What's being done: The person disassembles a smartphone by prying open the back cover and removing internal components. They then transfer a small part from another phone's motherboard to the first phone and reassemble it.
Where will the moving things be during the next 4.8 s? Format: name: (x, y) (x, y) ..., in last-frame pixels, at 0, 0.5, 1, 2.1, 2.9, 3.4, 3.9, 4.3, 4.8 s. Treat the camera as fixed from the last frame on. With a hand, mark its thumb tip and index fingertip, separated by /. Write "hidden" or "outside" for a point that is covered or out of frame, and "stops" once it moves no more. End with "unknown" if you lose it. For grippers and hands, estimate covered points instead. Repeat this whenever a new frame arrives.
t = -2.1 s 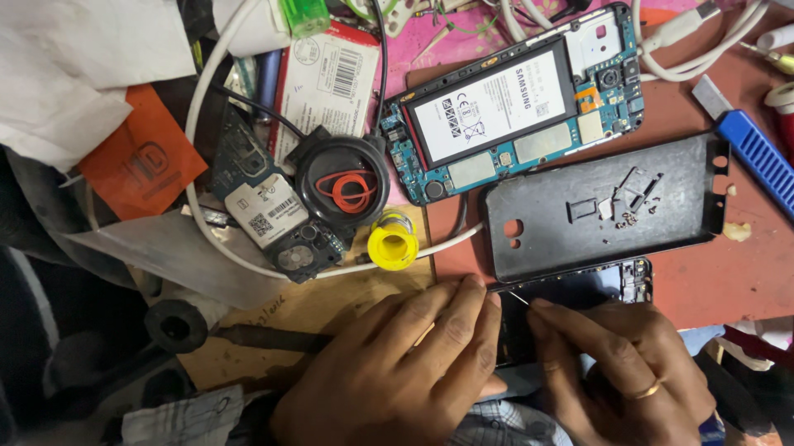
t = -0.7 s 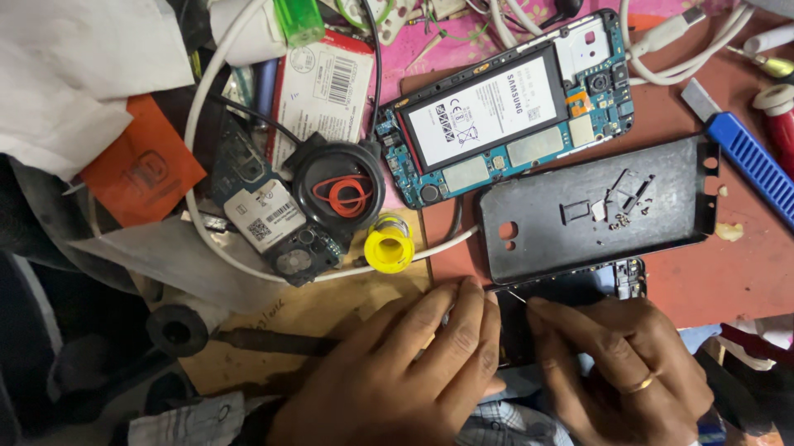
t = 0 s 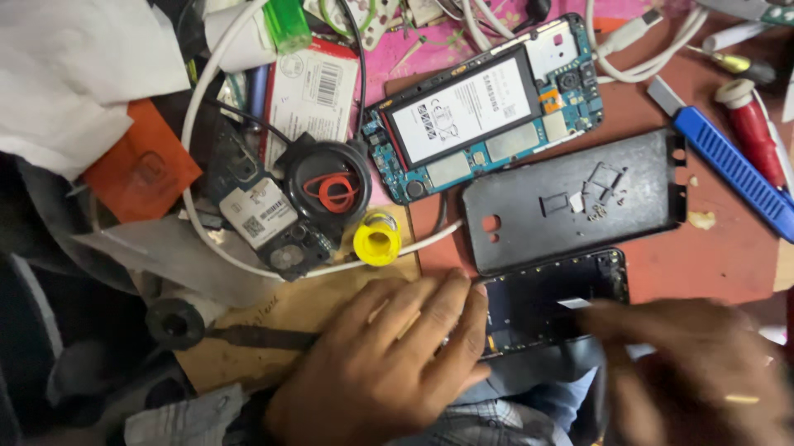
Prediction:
black phone mid-frame housing: (536, 304) (565, 338) (553, 303) (486, 289) (490, 291) (491, 292) (486, 286) (488, 288) (493, 289)
thin metal needle: (611, 272) (697, 254) stops
left hand: (480, 367)/(476, 289) (489, 358)/(509, 345) (513, 360)/(470, 202) (534, 278)/(488, 211) (539, 280)/(494, 213) (541, 280)/(494, 216) (539, 286)/(488, 205) (540, 286)/(492, 213) (549, 293)/(506, 212)
right hand: (592, 315)/(598, 295) (710, 292)/(729, 265) (615, 311)/(634, 295) (553, 286)/(574, 272) (555, 284)/(576, 269) (558, 284)/(578, 272) (544, 290)/(569, 267) (544, 288)/(569, 265) (544, 301)/(572, 262)

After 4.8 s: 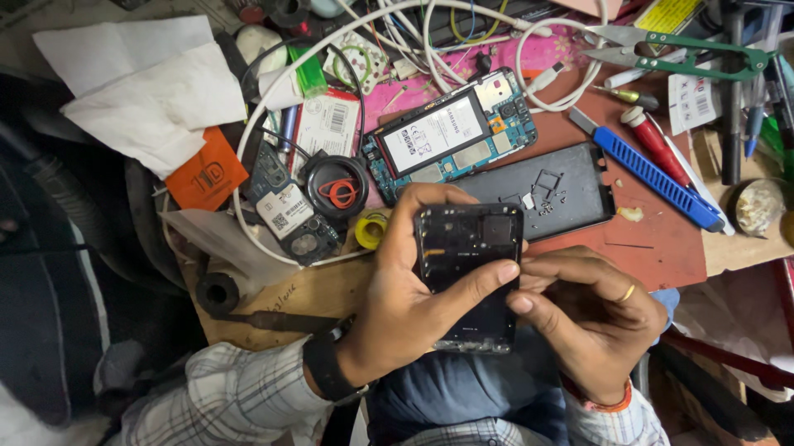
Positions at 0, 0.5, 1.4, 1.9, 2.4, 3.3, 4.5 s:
black phone mid-frame housing: (469, 278) (473, 251) (474, 262) (477, 264) (475, 265) (475, 265) (452, 276)
left hand: (507, 270)/(470, 209) (539, 336)/(518, 244) (533, 344)/(522, 277) (537, 350)/(524, 271) (536, 350)/(523, 276) (536, 348)/(524, 272) (493, 276)/(481, 242)
right hand: (516, 293)/(535, 259) (509, 280)/(550, 243) (508, 292)/(541, 261) (512, 293)/(546, 259) (510, 293)/(544, 260) (511, 292)/(544, 263) (499, 291)/(523, 262)

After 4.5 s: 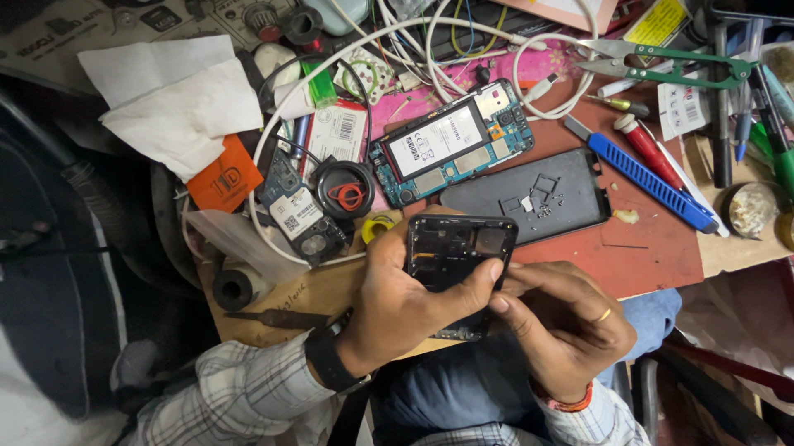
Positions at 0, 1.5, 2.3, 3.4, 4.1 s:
black phone mid-frame housing: (454, 275) (501, 249) (489, 274) (488, 276) (473, 294)
left hand: (493, 274)/(481, 243) (488, 266)/(488, 212) (490, 271)/(494, 226) (474, 292)/(498, 268) (479, 284)/(486, 262)
right hand: (500, 291)/(523, 263) (531, 270)/(566, 245) (584, 274)/(589, 244) (554, 277)/(555, 261) (542, 287)/(523, 271)

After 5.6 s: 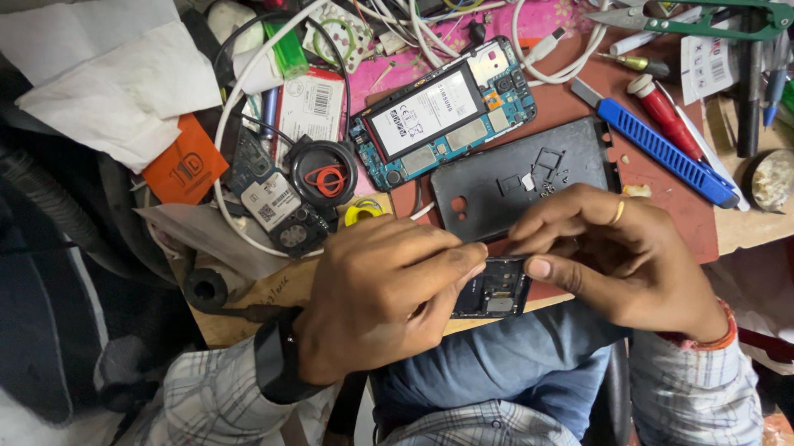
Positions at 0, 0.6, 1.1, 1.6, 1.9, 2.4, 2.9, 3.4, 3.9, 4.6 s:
black phone mid-frame housing: (465, 287) (477, 274) (478, 274) (480, 274) (484, 272) (493, 272) (497, 275) (467, 278) (484, 245) (462, 264)
left hand: (472, 271)/(477, 253) (474, 259)/(480, 241) (479, 261)/(480, 240) (476, 260)/(483, 242) (479, 257)/(482, 241) (485, 262)/(472, 265) (488, 269)/(478, 269) (484, 261)/(475, 251) (454, 217)/(442, 170) (498, 257)/(478, 200)
right hand: (536, 266)/(522, 231) (516, 260)/(513, 232) (515, 260)/(512, 232) (515, 259)/(516, 236) (511, 260)/(516, 235) (510, 262)/(521, 241) (513, 262)/(523, 243) (518, 256)/(526, 227) (561, 259)/(583, 175) (536, 265)/(551, 241)

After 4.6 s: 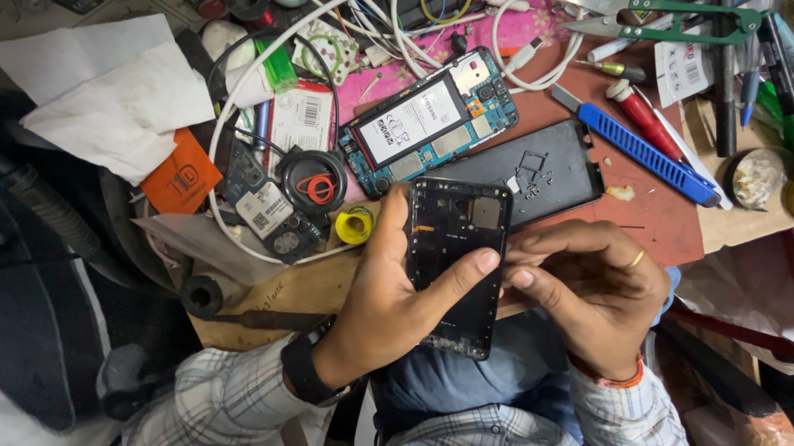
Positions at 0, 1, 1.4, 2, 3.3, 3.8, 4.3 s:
black phone mid-frame housing: (452, 266) (453, 269) (451, 270) (456, 274) (396, 253) (524, 183) (523, 173)
left hand: (484, 258)/(464, 203) (490, 262)/(471, 226) (490, 258)/(468, 228) (491, 263)/(474, 230) (461, 277)/(431, 155) (539, 227)/(576, 98) (533, 215)/(570, 100)
right hand: (524, 267)/(538, 242) (518, 272)/(533, 253) (515, 273)/(532, 251) (517, 275)/(534, 252) (665, 275)/(671, 276) (691, 281)/(697, 280) (673, 276)/(681, 275)

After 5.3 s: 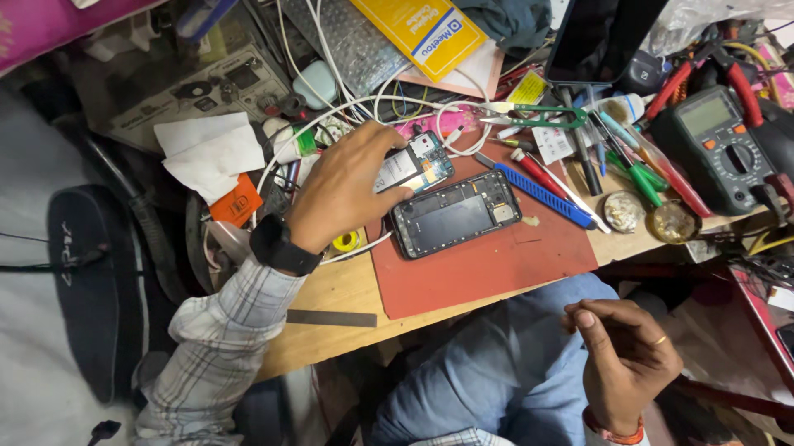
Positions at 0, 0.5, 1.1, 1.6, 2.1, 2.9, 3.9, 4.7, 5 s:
opened Samsung phone with battery and motherboard: (399, 170) (400, 171) (420, 150) (455, 198) (455, 205) (446, 216) (461, 214) (468, 213) (467, 213)
left hand: (406, 192)/(401, 139) (405, 189)/(401, 135) (418, 157)/(397, 140) (451, 227)/(422, 223) (450, 232)/(422, 227) (444, 215)/(449, 170) (468, 214)/(464, 171) (465, 251)/(458, 169) (464, 253)/(458, 170)
right hand: (586, 310)/(589, 308) (595, 315)/(597, 312) (524, 283)/(531, 244) (481, 257)/(491, 206) (471, 265)/(487, 210) (627, 261)/(652, 245) (579, 296)/(592, 281) (490, 300)/(485, 256) (485, 297)/(486, 256)

